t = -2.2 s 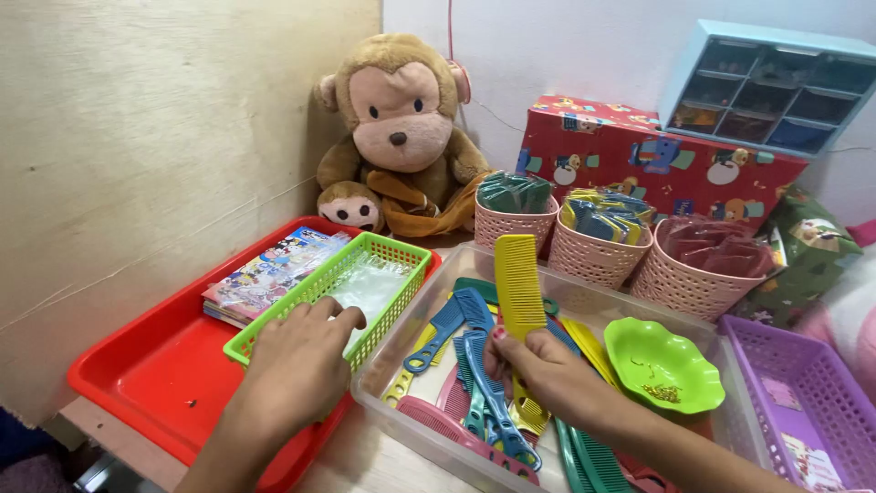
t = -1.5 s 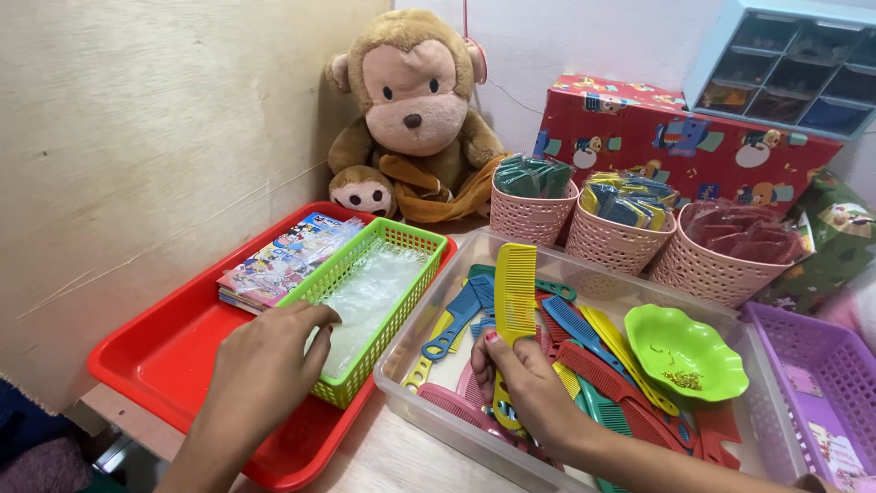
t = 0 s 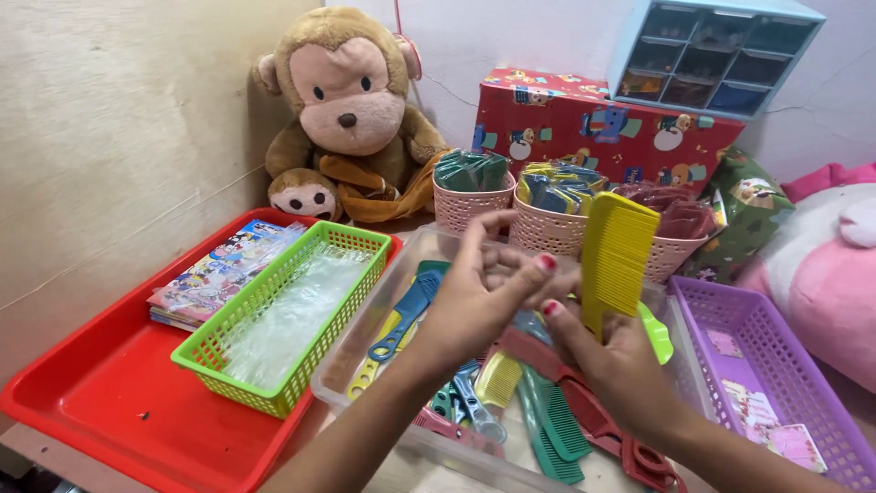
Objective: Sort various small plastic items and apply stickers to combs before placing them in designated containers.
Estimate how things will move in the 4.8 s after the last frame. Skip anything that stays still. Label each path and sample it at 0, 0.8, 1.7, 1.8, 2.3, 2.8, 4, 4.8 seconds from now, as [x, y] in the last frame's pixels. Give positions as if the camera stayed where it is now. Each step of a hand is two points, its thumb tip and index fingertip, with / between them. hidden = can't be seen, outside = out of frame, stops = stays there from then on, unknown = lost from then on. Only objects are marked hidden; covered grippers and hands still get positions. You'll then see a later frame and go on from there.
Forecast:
yellow comb: [612, 274] [662, 355] [670, 340] [688, 325] [714, 341] [719, 350] [678, 389] [669, 380]
clear plastic sleeve: [527, 274] [615, 371] [596, 362] [600, 363] [619, 383] [625, 392] [604, 416] [606, 391]
left hand: [550, 264]/[520, 217] [602, 369]/[604, 374] [590, 349]/[574, 377] [595, 351]/[581, 378] [621, 386]/[597, 395] [618, 388]/[594, 396] [624, 410]/[618, 409] [624, 414]/[614, 357]
right hand: [549, 309]/[535, 308] [623, 383]/[632, 390] [673, 352]/[658, 334] [702, 340]/[704, 313] [737, 342]/[728, 325] [747, 349]/[729, 332] [696, 379]/[688, 357] [681, 371]/[692, 365]

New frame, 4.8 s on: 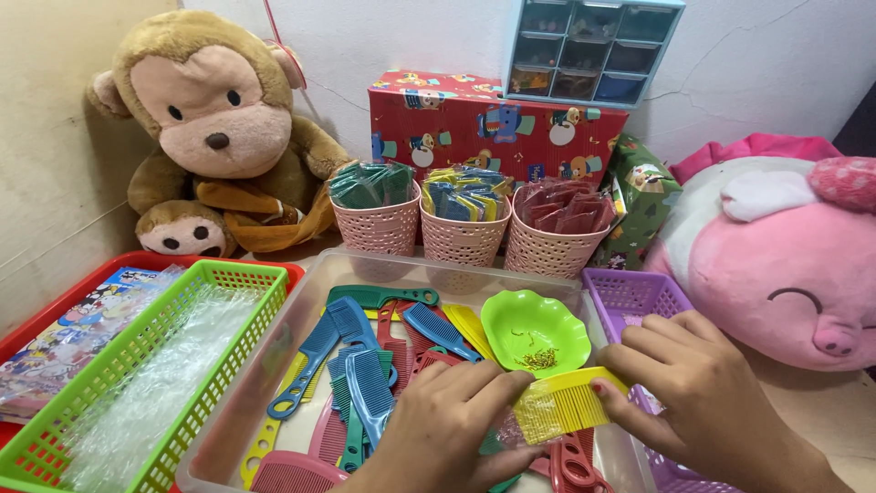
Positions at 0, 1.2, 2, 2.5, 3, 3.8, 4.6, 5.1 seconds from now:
yellow comb: [582, 397] [574, 411] [561, 421] [573, 404] [557, 419] [569, 416] [567, 413] [565, 401]
left hand: [541, 445]/[525, 381] [534, 463]/[510, 406] [545, 461]/[528, 394] [545, 447]/[525, 383] [542, 457]/[529, 392] [535, 454]/[525, 389] [536, 455]/[525, 389] [536, 445]/[525, 384]
right hand: [593, 385]/[604, 374] [577, 395]/[590, 371] [566, 396]/[573, 393] [588, 380]/[605, 370] [570, 399]/[596, 396] [651, 324]/[649, 299] [654, 346]/[618, 324] [648, 345]/[615, 332]

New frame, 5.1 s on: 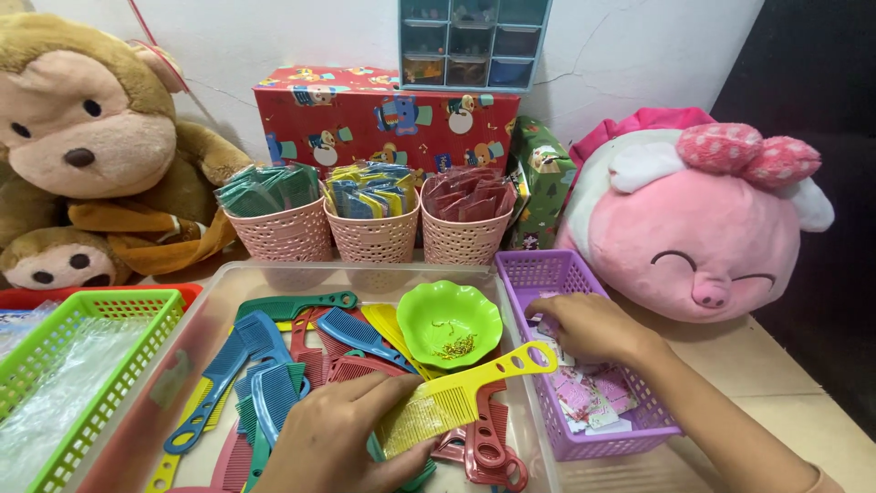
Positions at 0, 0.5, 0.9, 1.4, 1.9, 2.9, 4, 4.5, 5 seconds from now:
yellow comb: [463, 394] [448, 371] [434, 362] [424, 346] [428, 350] [428, 369] [419, 344] [410, 317] [408, 330]
clear plastic sleeve: [418, 418] [401, 406] [399, 389] [383, 381] [381, 390] [383, 402] [368, 386] [357, 362] [357, 373]
small pink label card: hidden hidden [483, 351] [427, 365] [416, 376] [418, 381] [387, 376] [367, 355] [367, 369]
left hand: [435, 443]/[424, 383] [420, 427]/[405, 373] [419, 410]/[394, 346] [405, 398]/[383, 342] [407, 406]/[385, 356] [411, 412]/[396, 365] [398, 399]/[381, 348] [384, 378]/[361, 319] [391, 385]/[368, 328]
right hand: [558, 324]/[529, 314] [560, 287]/[539, 276] [506, 345]/[514, 311] [455, 378]/[449, 360] [449, 385]/[425, 373] [459, 393]/[428, 357] [448, 415]/[413, 355] [480, 364]/[536, 262] [457, 395]/[503, 273]

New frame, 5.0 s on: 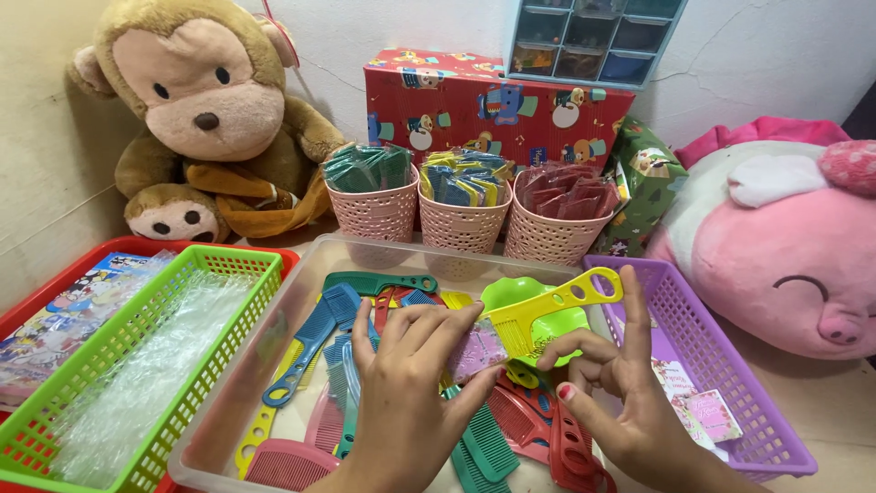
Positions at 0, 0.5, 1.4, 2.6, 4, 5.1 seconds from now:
yellow comb: [523, 318] [512, 336] [435, 389] [374, 375] [507, 311] [514, 342]
clear plastic sleeve: [468, 353] [481, 360] [469, 380] [413, 344] [504, 306] [516, 331]
small pink label card: [478, 351] [471, 371] [366, 417] hidden [504, 339] [504, 381]
left hand: [499, 370]/[483, 310] [506, 375]/[491, 317] [517, 384]/[506, 332] [403, 328]/[437, 298] [503, 269]/[514, 266] [500, 284]/[504, 288]
right hand: [564, 391]/[627, 272] [551, 416]/[611, 286] [530, 446]/[512, 370] [562, 363]/[541, 353] [516, 327]/[501, 311] [541, 298]/[532, 295]

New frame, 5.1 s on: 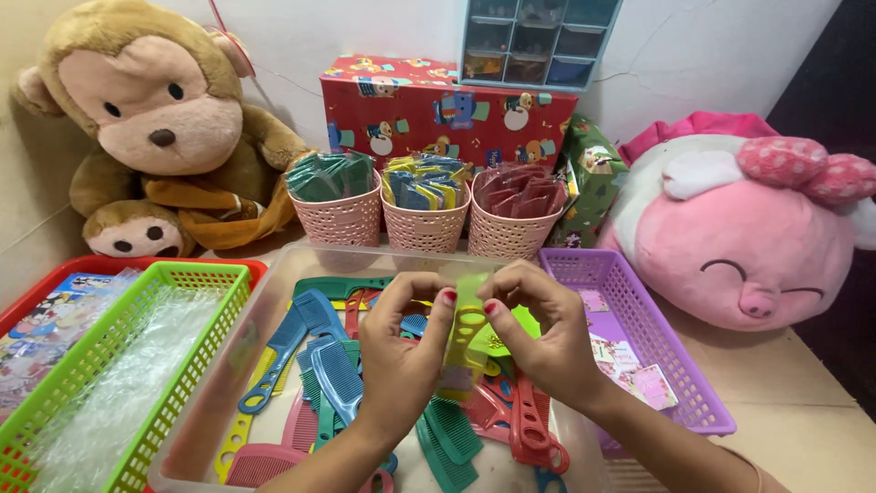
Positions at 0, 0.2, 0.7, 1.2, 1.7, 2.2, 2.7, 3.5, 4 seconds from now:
yellow comb: [465, 342] [465, 352] [467, 346] [466, 364] [464, 362] [457, 370] [455, 401] [429, 387] [324, 393]
clear plastic sleeve: [467, 333] [467, 341] [469, 332] [468, 349] [469, 349] [462, 350] [457, 393] [461, 361] [330, 392]
small pink label card: [457, 378] [456, 392] [457, 376] [456, 388] [452, 404] [447, 419] [443, 434] hidden hidden
left hand: [450, 293]/[454, 295] [459, 298]/[454, 292] [451, 302]/[460, 298] [466, 309]/[466, 311] [480, 314]/[479, 301] [461, 302]/[455, 309] [490, 335]/[504, 312] [489, 331]/[513, 359] [466, 350]/[451, 382]
right hand: [488, 302]/[481, 299] [486, 300]/[489, 306] [493, 300]/[492, 305] [483, 310]/[481, 312] [478, 302]/[482, 298] [471, 314]/[475, 322] [484, 305]/[482, 303] [512, 326]/[502, 288] [483, 373]/[469, 342]

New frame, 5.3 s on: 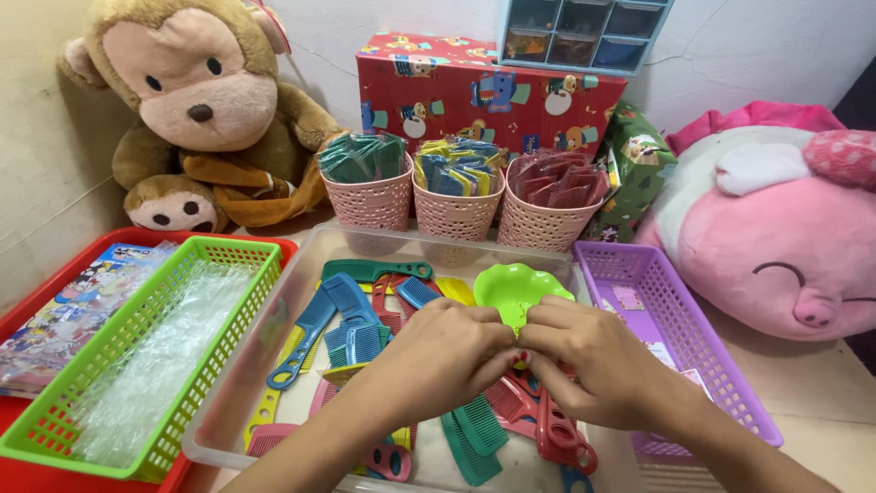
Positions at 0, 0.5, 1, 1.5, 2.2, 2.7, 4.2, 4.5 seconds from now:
yellow comb: [359, 370] [393, 365] [403, 379] [406, 386] [411, 397] [410, 398] hidden [447, 423]
clear plastic sleeve: [364, 370] [396, 365] [405, 379] [549, 326] [420, 394] [416, 393] [547, 325] [454, 409]
small pink label card: hidden hidden hidden hidden [416, 398] [410, 399] hidden [448, 427]
left hand: [515, 355]/[493, 360] [531, 335]/[520, 340] [526, 322]/[536, 318] [529, 317]/[527, 312] [520, 340]/[519, 342] [511, 341]/[516, 343] [519, 330]/[545, 332] [508, 311]/[526, 294]
right hand: [529, 352]/[538, 364] [537, 341]/[568, 359] [550, 325]/[581, 349] [576, 298]/[559, 340] [537, 334]/[519, 318] [527, 337]/[520, 325] [556, 303]/[552, 325] [567, 302]/[554, 307]

